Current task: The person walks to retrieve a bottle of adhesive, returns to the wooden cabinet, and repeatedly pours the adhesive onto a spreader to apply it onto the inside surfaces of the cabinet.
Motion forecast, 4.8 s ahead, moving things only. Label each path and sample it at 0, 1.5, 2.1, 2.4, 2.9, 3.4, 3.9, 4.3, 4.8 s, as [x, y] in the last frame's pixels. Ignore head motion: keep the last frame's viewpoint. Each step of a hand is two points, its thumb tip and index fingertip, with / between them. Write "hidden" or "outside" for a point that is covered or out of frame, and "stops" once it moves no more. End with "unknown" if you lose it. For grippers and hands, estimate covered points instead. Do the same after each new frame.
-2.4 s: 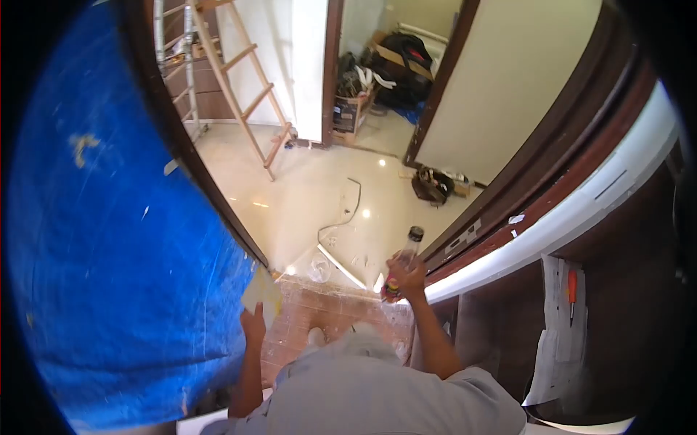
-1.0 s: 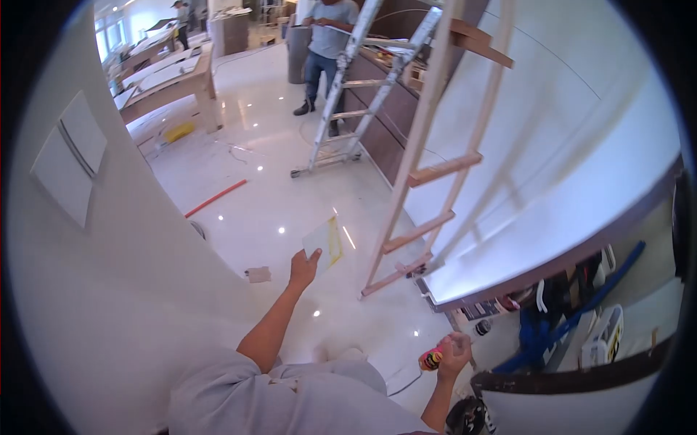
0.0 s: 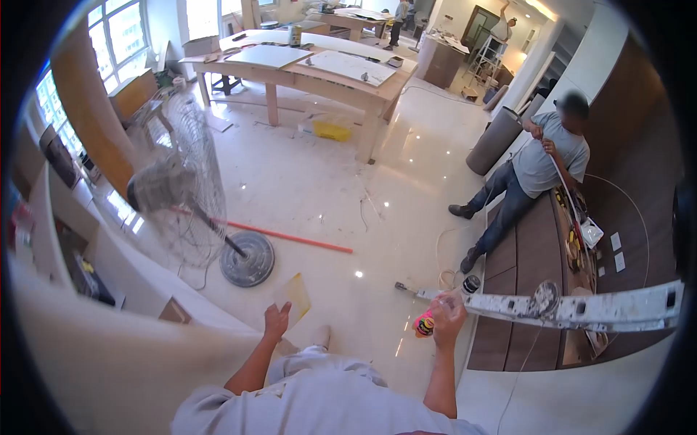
clear adhesive bottle with pink label: [442, 312] [484, 119] [483, 87] [485, 88] [493, 90] [496, 91] [496, 90] [513, 98] [519, 99]
white glue-stained spreader: [292, 300] [428, 103] [429, 86] [436, 83] [462, 82] [466, 87] [463, 88] [460, 86] [464, 91]
black bottle cap: [472, 284] [494, 117] [485, 83] [490, 86] [500, 91] [503, 92] [504, 91] [524, 97] [530, 96]
left hand: [289, 304]/[285, 303] [426, 101]/[418, 104] [429, 85]/[425, 86] [438, 81]/[434, 83] [461, 79]/[459, 81] [465, 84]/[464, 86] [462, 85]/[461, 88] [460, 84]/[458, 86] [463, 88]/[462, 90]
right hand: [435, 301]/[443, 297] [480, 116]/[483, 118] [480, 85]/[482, 87] [482, 85]/[484, 87] [491, 87]/[493, 91] [494, 88]/[496, 92] [495, 88]/[497, 91] [515, 96]/[515, 99] [523, 98]/[523, 101]

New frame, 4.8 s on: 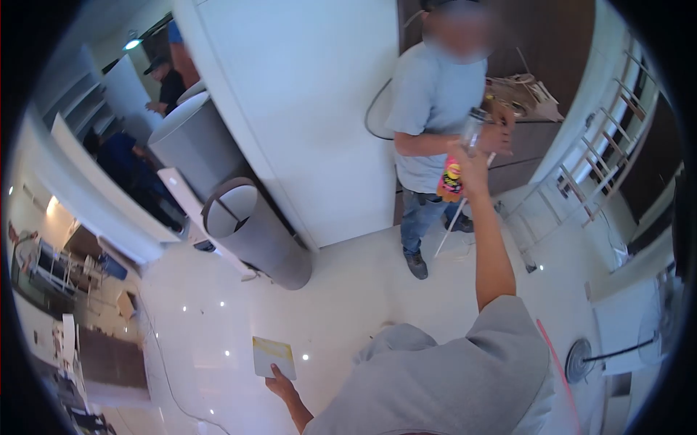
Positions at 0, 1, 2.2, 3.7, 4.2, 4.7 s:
clear adhesive bottle with pink label: [461, 159] [468, 145] [467, 124] hidden [453, 128] [454, 151]
white glue-stained spreader: [273, 358] [306, 345] [341, 318] hidden [293, 241] [308, 246]
black bottle cap: [478, 114] [480, 104] [473, 93] hidden [476, 102] [470, 124]
left hand: [272, 365]/[270, 364] [305, 350]/[303, 352] [343, 323]/[340, 332] unknown
right hand: [451, 145]/[451, 148] [457, 137]/[457, 134] [463, 117]/[458, 117] unknown

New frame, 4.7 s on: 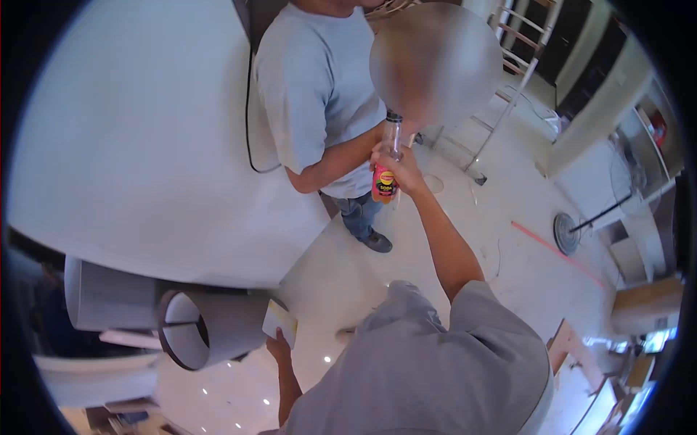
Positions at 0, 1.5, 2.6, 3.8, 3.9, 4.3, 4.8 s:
clear adhesive bottle with pink label: [388, 161] outside outside outside outside outside outside
white glue-stained spreader: [280, 323] outside outside outside outside outside outside
black bottle cap: [394, 114] outside outside outside outside outside outside
left hand: [278, 331]/[273, 333] outside outside outside outside outside outside
right hand: [376, 157]/[377, 154] outside outside outside outside outside outside

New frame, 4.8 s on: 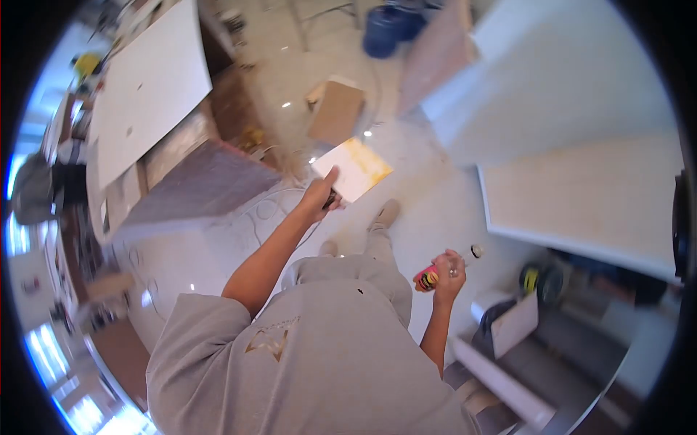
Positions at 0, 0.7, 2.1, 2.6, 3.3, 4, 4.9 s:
clear adhesive bottle with pink label: [444, 271] [375, 32] [329, 29] outside outside [244, 22] [244, 25]
white glue-stained spreader: [352, 170] [276, 153] hidden hidden [242, 25] [239, 38] [216, 54]
left hand: [335, 169]/[342, 187] [273, 156]/[278, 174] [259, 156]/[258, 165] [248, 116]/[248, 125] [245, 22]/[248, 30] [241, 40]/[240, 46] [214, 57]/[218, 56]
right hand: [440, 256]/[447, 250] [363, 34]/[364, 28] [315, 28]/[319, 27] outside outside [239, 21]/[238, 20] [244, 28]/[238, 22]

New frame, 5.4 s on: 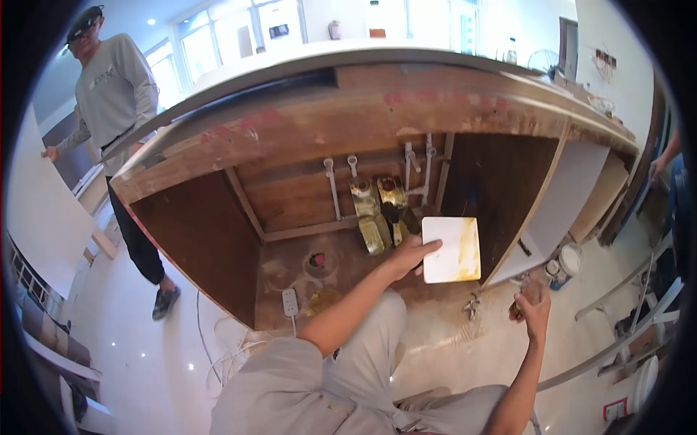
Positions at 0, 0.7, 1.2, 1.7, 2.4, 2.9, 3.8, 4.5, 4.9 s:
clear adhesive bottle with pink label: [525, 301] [468, 321] [487, 302] [503, 312] [500, 317] [498, 299] [559, 300] [569, 282] [565, 279]
white glue-stained spreader: [451, 249] [470, 248] [479, 248] [500, 261] [504, 266] [508, 241] [492, 249] [489, 283] [490, 287]
left hand: [440, 242]/[442, 254] [458, 252]/[463, 272] [433, 255]/[441, 270] [324, 334]/[323, 332] [333, 276]/[327, 272] [471, 256]/[479, 254] [483, 249]/[482, 248] [483, 272]/[488, 274] [484, 276]/[490, 278]
right hand: [517, 297]/[528, 284] [452, 331]/[464, 298] [477, 306]/[485, 280] [499, 307]/[503, 288] [493, 313]/[499, 294] [487, 299]/[498, 274] [542, 303]/[561, 280] [574, 282]/[573, 266] [569, 277]/[564, 264]

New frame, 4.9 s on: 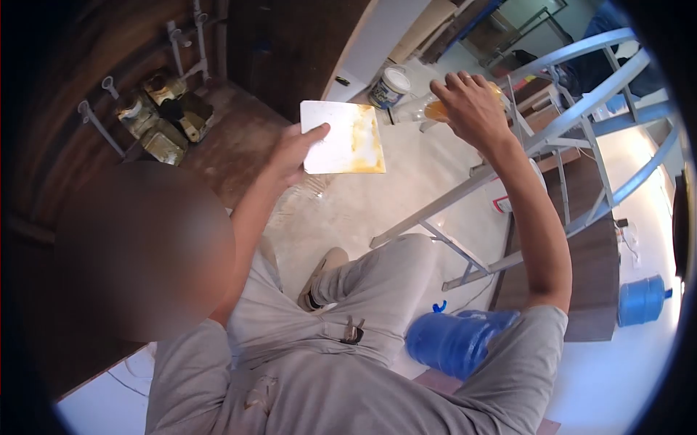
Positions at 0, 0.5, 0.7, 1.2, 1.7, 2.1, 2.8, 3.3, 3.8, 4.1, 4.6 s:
clear adhesive bottle with pink label: [446, 107] [433, 102] [430, 98] [425, 90] [425, 87] [421, 102] [412, 124] [407, 133] [396, 132] [398, 121] [380, 120]
white glue-stained spreader: [342, 137] [332, 131] [334, 132] [331, 129] [329, 127] [321, 121] [320, 119] [311, 132] [304, 138] [296, 135] [242, 76]
right hand: [452, 103]/[442, 90] [434, 104]/[426, 82] [434, 94]/[424, 78] [429, 83]/[423, 72] [428, 81]/[421, 70] [429, 105]/[419, 81] [420, 138]/[421, 110] [406, 146]/[413, 118] [393, 145]/[405, 117] [403, 121]/[407, 104] [363, 129]/[372, 108]

